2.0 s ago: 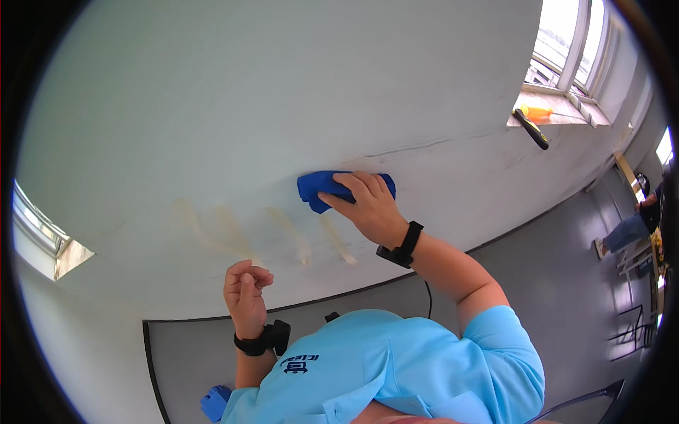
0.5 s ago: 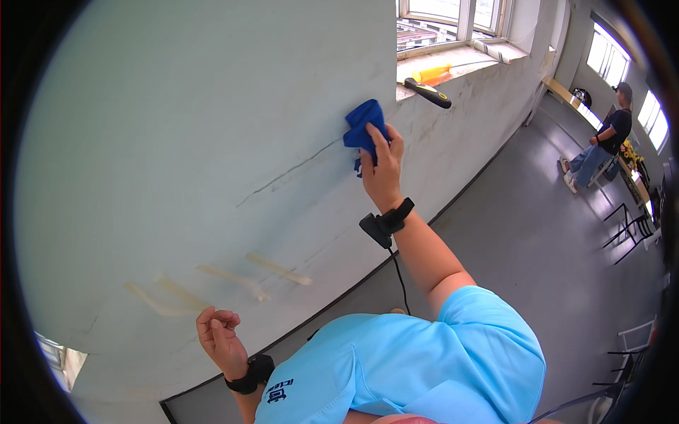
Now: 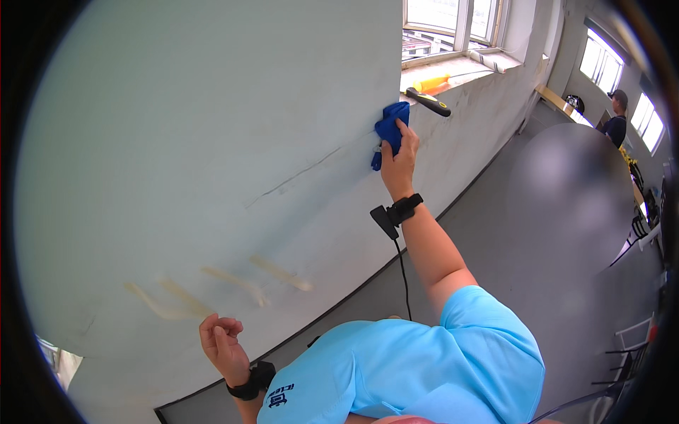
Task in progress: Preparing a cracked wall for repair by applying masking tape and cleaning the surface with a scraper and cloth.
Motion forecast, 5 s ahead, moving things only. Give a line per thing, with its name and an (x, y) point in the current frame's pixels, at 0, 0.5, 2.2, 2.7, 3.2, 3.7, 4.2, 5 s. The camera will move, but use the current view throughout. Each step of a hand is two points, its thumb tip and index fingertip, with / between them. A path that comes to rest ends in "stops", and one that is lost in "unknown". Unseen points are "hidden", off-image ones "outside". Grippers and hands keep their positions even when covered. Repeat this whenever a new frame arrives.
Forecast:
blue cloth: (390, 129) (391, 134) (386, 132) (362, 137) (328, 167) (318, 176) (320, 178) (344, 156)
left hand: (216, 327)/(215, 315) (217, 326)/(217, 315) (224, 338)/(224, 326) (231, 332)/(231, 320) (234, 332)/(233, 320) (238, 330)/(236, 319) (245, 328)/(246, 318) (247, 334)/(248, 325)
right hand: (387, 143)/(399, 121) (388, 148)/(399, 125) (383, 147)/(393, 122) (367, 158)/(370, 130) (342, 189)/(332, 166) (338, 192)/(324, 173) (333, 194)/(324, 176) (354, 173)/(352, 151)

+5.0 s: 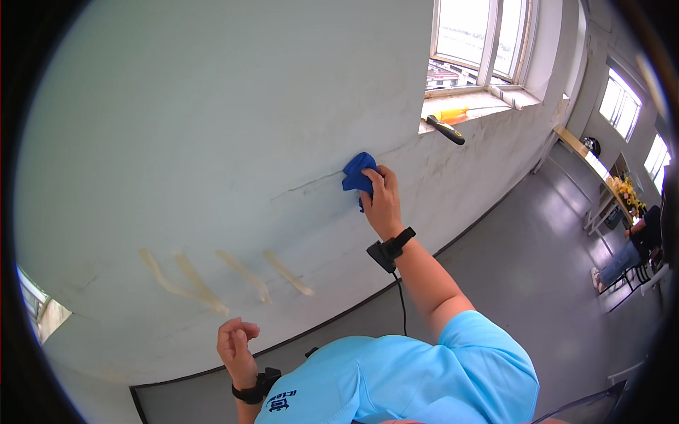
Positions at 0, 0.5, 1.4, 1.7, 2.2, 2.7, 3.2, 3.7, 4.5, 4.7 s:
blue cloth: (359, 174) (372, 169) (400, 164) (399, 162) (402, 163) (401, 163) (402, 165) (396, 170) (406, 165) (409, 167)
left hand: (238, 329)/(240, 320) (240, 329)/(241, 321) (289, 319)/(285, 306) (301, 324)/(297, 311) (304, 327)/(298, 312) (254, 339)/(245, 329) (265, 347)/(256, 336) (281, 324)/(270, 307) (281, 334)/(268, 315) (280, 331)/(268, 312)
right hand: (365, 191)/(366, 170) (374, 188)/(380, 166) (395, 167)/(406, 150) (397, 164)/(408, 147) (401, 166)/(409, 150) (393, 167)/(407, 149) (395, 170)/(408, 152) (397, 179)/(401, 161) (402, 172)/(415, 152) (404, 174)/(418, 156)

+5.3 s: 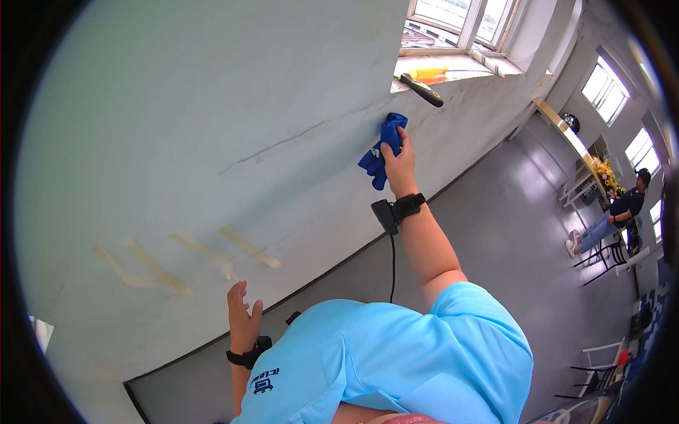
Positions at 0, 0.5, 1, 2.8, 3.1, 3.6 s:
blue cloth: (385, 145) (366, 155) (382, 109) (313, 184) (378, 157) (508, 186)
right hand: (383, 145)/(396, 128) (365, 156)/(377, 142) (378, 115)/(392, 99) (320, 193)/(322, 177) (379, 159)/(389, 145) (511, 192)/(515, 178)

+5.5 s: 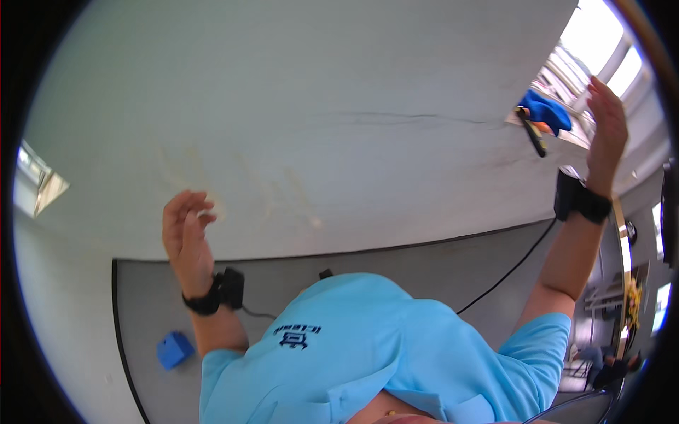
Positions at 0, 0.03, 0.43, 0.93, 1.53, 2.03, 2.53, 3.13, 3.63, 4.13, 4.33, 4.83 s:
strip of beige masking tape: (302, 197) (302, 197) (302, 197) (302, 197) (302, 197) (302, 207) (312, 220) (317, 256) (350, 202) (380, 116) (382, 92) (390, 74)
left hand: (193, 216)/(189, 192) (191, 208)/(188, 186) (267, 202)/(264, 187) (282, 175)/(279, 169) (276, 171)/(276, 170) (279, 190)/(281, 185) (300, 240)/(299, 241) (311, 241)/(309, 242) (280, 180)/(276, 183) (270, 106)/(267, 109) (255, 91)/(253, 91) (248, 84)/(248, 85)
right hand: (584, 93)/(583, 76) (598, 104)/(598, 88) (369, 167)/(371, 164) (395, 201)/(392, 212) (361, 210)/(359, 216) (358, 218)/(359, 222) (353, 233)/(354, 232) (328, 265)/(329, 267) (422, 221)/(414, 217) (487, 137)/(483, 133) (487, 114)/(484, 108) (502, 92)/(499, 88)

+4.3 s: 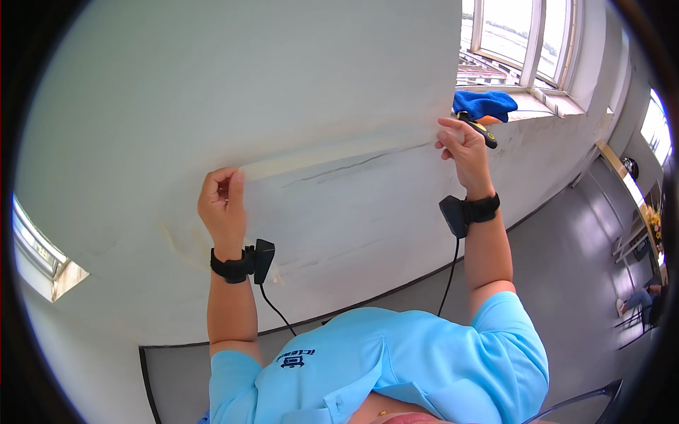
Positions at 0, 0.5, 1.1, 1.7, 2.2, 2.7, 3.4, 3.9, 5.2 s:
strip of beige masking tape: (339, 148) (342, 131) (340, 132) (346, 129) (341, 133) (343, 130) (341, 129) (339, 131) (352, 127)
left hand: (239, 173)/(238, 173) (233, 167)/(233, 169) (238, 166)/(237, 167) (241, 161)/(238, 168) (241, 162)/(238, 168) (242, 160)/(237, 167) (242, 156)/(228, 159) (243, 158)/(232, 158) (258, 228)/(252, 209)
right hand: (439, 133)/(435, 129) (446, 108)/(443, 105) (448, 109)/(448, 108) (448, 109)/(448, 109) (449, 109)/(449, 111) (447, 108)/(454, 108) (416, 133)/(441, 105) (343, 164)/(369, 122) (417, 162)/(418, 138)

